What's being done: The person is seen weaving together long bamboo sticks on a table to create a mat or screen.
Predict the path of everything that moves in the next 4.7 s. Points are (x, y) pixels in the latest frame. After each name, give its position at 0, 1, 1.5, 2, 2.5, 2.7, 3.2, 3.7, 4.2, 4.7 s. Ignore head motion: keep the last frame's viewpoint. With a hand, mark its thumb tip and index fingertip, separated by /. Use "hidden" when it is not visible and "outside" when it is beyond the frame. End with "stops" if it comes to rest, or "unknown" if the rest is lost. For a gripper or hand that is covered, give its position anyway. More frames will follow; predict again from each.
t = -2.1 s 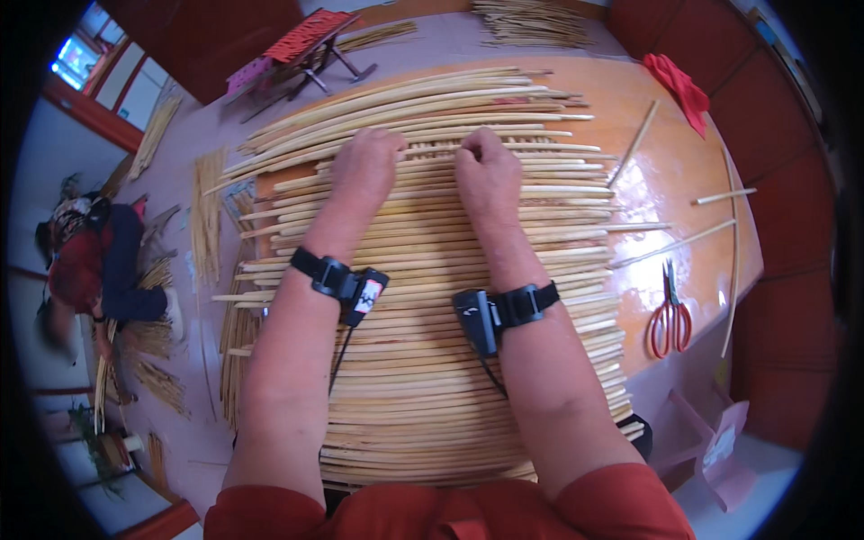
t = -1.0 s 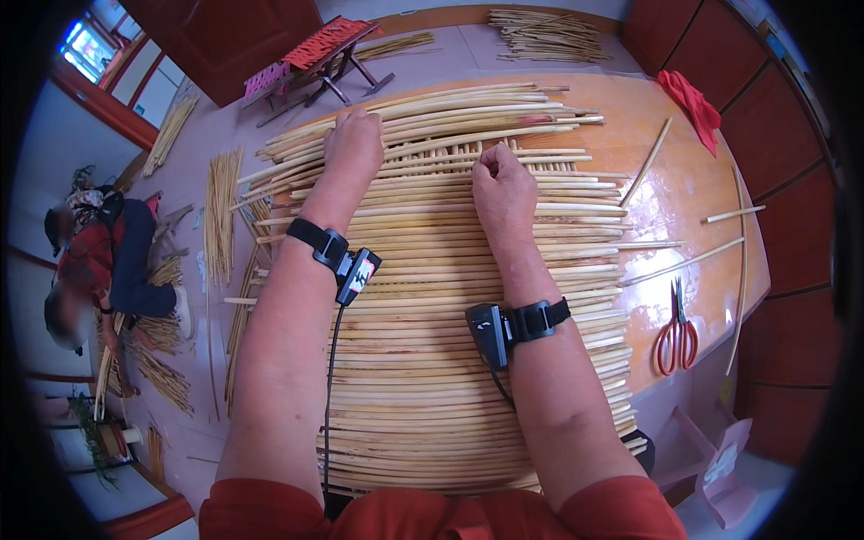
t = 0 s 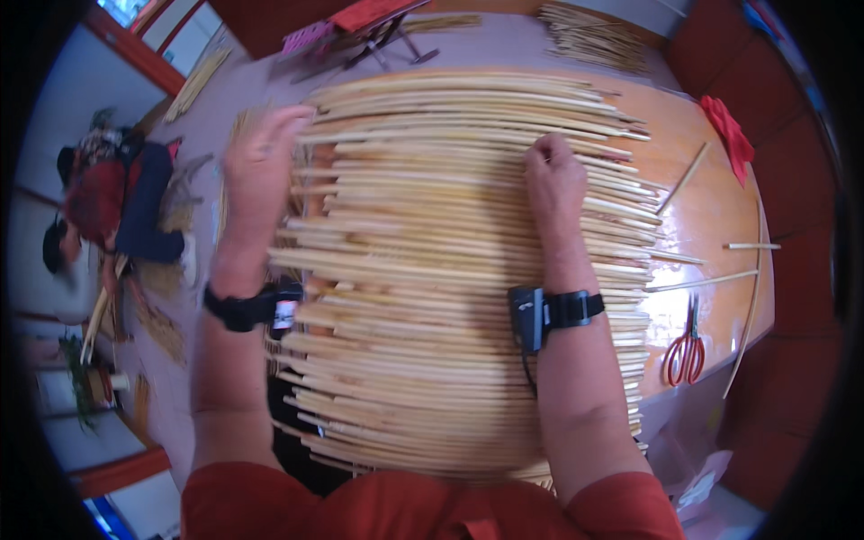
pair of long bamboo sticks: hidden (305, 354) (305, 354) (304, 361) (299, 367) (308, 365) (285, 356) (276, 355) (177, 342) (166, 355)
left hand: (283, 118)/(290, 110) (258, 358)/(260, 354) (324, 356)/(319, 356) (320, 361)/(318, 358) (313, 361)/(312, 362) (328, 361)/(325, 363) (307, 354)/(303, 352) (289, 349)/(287, 348) (208, 340)/(208, 320) (187, 345)/(186, 317)
right hand: (556, 145)/(555, 145) (626, 117)/(629, 113) (641, 117)/(648, 115) (644, 118)/(650, 116) (641, 118)/(647, 116) (645, 121)/(651, 115) (645, 124)/(650, 120) (639, 121)/(643, 121) (621, 124)/(624, 121) (593, 128)/(596, 122)

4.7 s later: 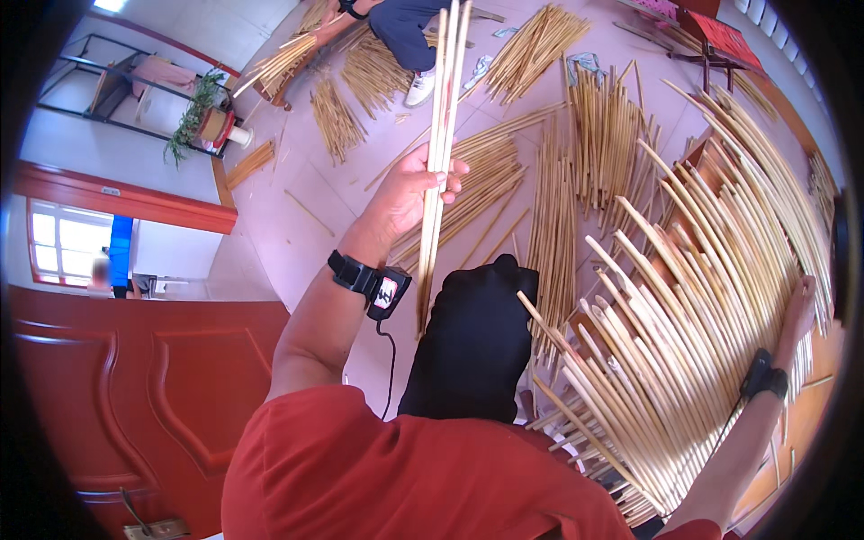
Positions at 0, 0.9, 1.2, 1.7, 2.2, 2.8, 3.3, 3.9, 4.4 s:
pair of long bamboo sticks: (439, 165) (436, 82) (781, 152) (787, 219) (794, 238) (793, 232) (799, 238) (801, 241) (800, 247)
left hand: (445, 173)/(457, 146) (412, 109)/(408, 100) (758, 147)/(766, 129) (788, 227)/(787, 217) (779, 241)/(782, 234) (784, 250)/(788, 243) (792, 246)/(805, 243) (786, 237)/(788, 245) (788, 239)/(794, 244)

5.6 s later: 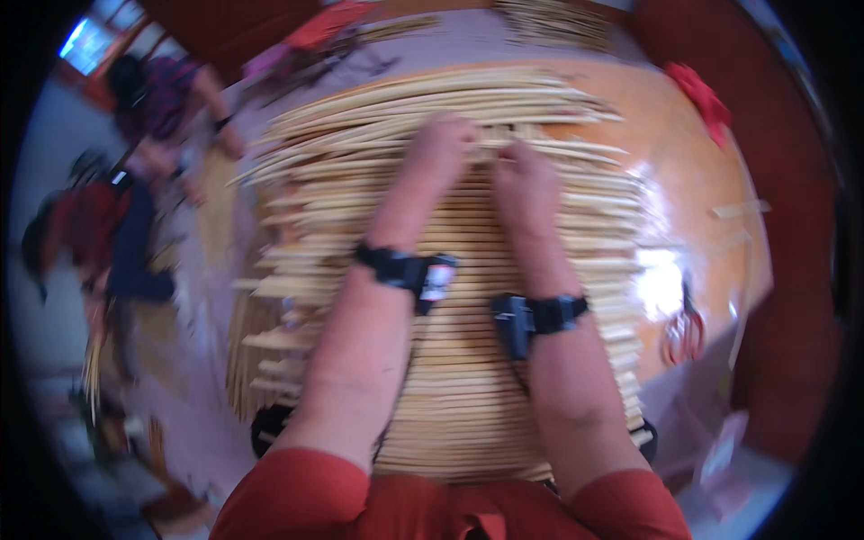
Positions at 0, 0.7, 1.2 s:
pair of long bamboo sticks: (435, 143) (469, 143) (473, 143)

